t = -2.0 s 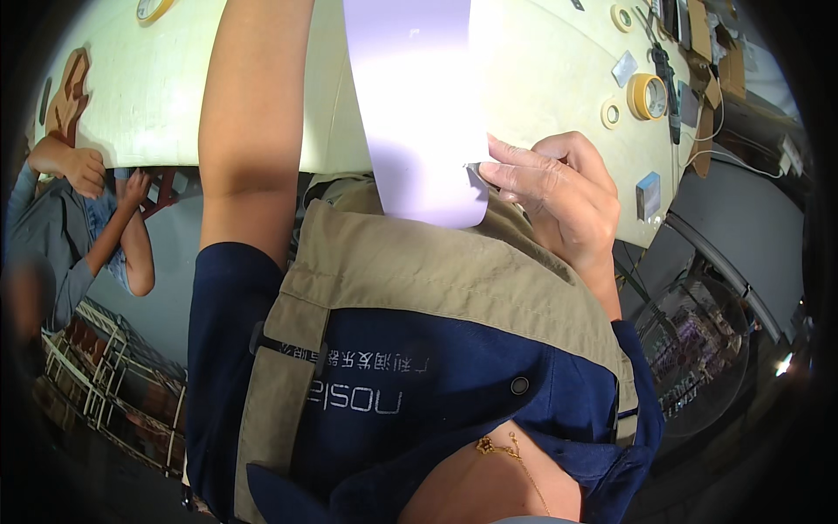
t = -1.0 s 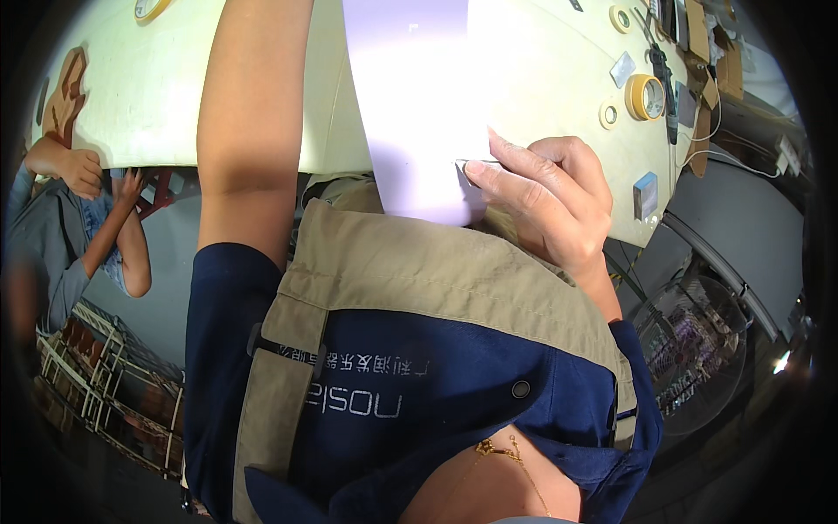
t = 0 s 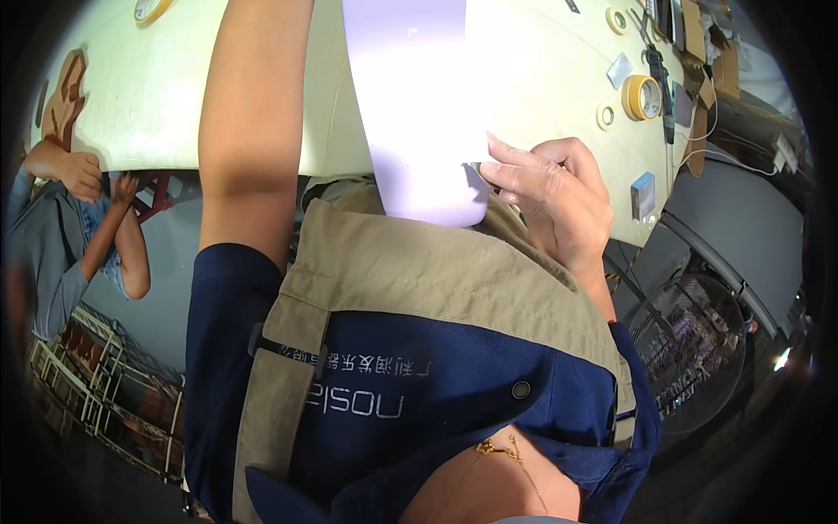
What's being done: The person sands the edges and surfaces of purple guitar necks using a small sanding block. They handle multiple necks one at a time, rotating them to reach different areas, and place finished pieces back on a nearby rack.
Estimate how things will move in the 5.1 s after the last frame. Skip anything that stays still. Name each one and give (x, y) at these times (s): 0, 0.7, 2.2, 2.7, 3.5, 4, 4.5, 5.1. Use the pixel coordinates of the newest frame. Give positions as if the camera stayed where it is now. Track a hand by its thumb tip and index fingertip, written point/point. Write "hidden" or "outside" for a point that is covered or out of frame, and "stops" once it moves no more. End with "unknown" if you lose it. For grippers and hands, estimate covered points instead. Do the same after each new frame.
purple guitar piece: (416, 98) (427, 96) (441, 89) (439, 90) (441, 89) (440, 89) (437, 89) (417, 71)
small gray scraper blade: (473, 165) (493, 155) (441, 161) (442, 167) (443, 165) (442, 161) (436, 166) (554, 147)
right hand: (485, 202)/(487, 171) (499, 192)/(501, 161) (467, 189)/(463, 162) (472, 193)/(466, 162) (467, 191)/(461, 160) (467, 190)/(460, 160) (468, 190)/(459, 162) (545, 160)/(546, 137)

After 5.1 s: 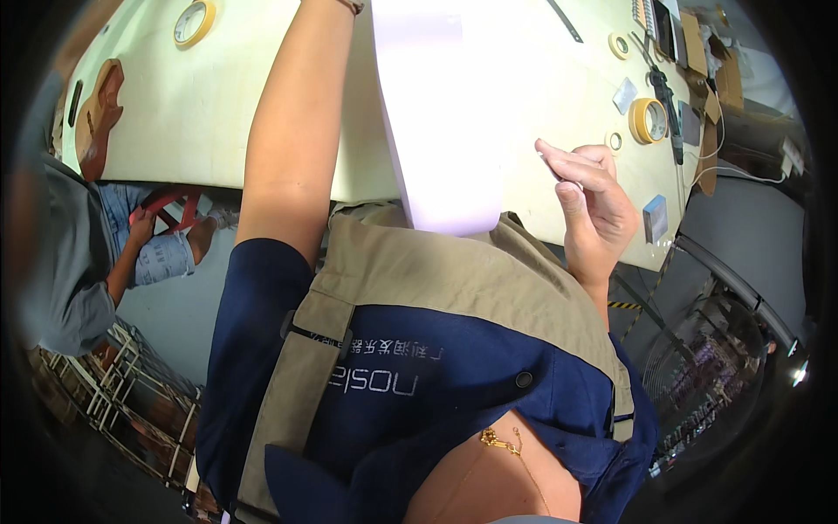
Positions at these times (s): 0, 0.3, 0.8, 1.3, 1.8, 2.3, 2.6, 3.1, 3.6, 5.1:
purple guitar piece: (437, 105) (430, 100) (430, 108) (430, 108) (430, 109) (429, 109) (431, 107) (426, 108) (432, 109) (425, 118)
small gray scraper blade: (551, 169) (515, 169) (493, 176) (486, 189) (491, 186) (490, 186) (489, 192) (509, 189) (507, 182) (513, 208)
right hand: (544, 182)/(544, 160) (524, 191)/(521, 170) (506, 194)/(508, 179) (502, 205)/(502, 186) (508, 202)/(507, 186) (505, 204)/(501, 185) (505, 207)/(506, 189) (516, 190)/(503, 187) (511, 185)/(502, 183) (513, 221)/(517, 187)

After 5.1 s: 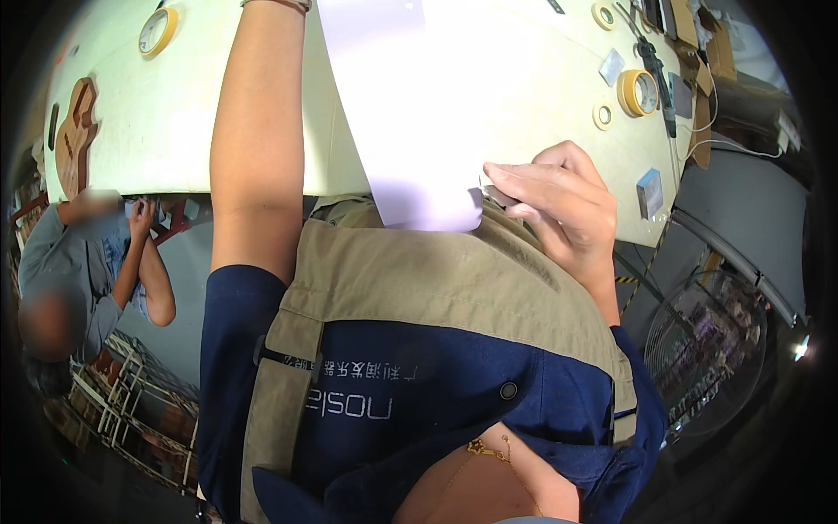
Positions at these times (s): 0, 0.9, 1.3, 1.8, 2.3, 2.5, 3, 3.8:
purple guitar piece: (399, 102) (406, 105) (408, 106) (406, 104) (426, 101) (425, 103) (423, 101) (400, 79)
small gray scraper blade: (494, 194) (481, 169) (481, 174) (481, 180) (442, 174) (439, 171) (441, 177) hidden
right hand: (495, 208)/(496, 171) (479, 194)/(490, 175) (480, 197)/(490, 180) (490, 201)/(499, 183) (460, 196)/(456, 170) (460, 189)/(452, 168) (457, 194)/(451, 174) (528, 166)/(539, 153)

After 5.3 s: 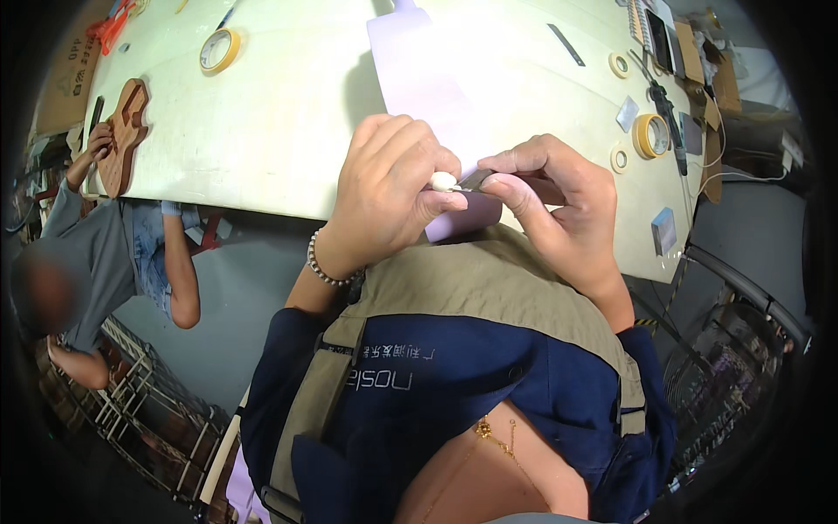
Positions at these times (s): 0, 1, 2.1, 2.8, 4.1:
purple guitar piece: (426, 105) (438, 137) stops
small gray scraper blade: (477, 179) (489, 186) (506, 188) (473, 182) (475, 184)
small white glue applicator: (444, 182) (387, 174) (359, 225) (372, 209) (377, 208)
left hand: (478, 206)/(446, 172) (409, 198)/(405, 160) (399, 256)/(382, 218) (444, 193)/(394, 186) (445, 192)/(397, 183)
right hand: (485, 179)/(489, 169) (508, 191)/(504, 181) (515, 202)/(515, 184) (496, 199)/(490, 175) (495, 203)/(492, 179)

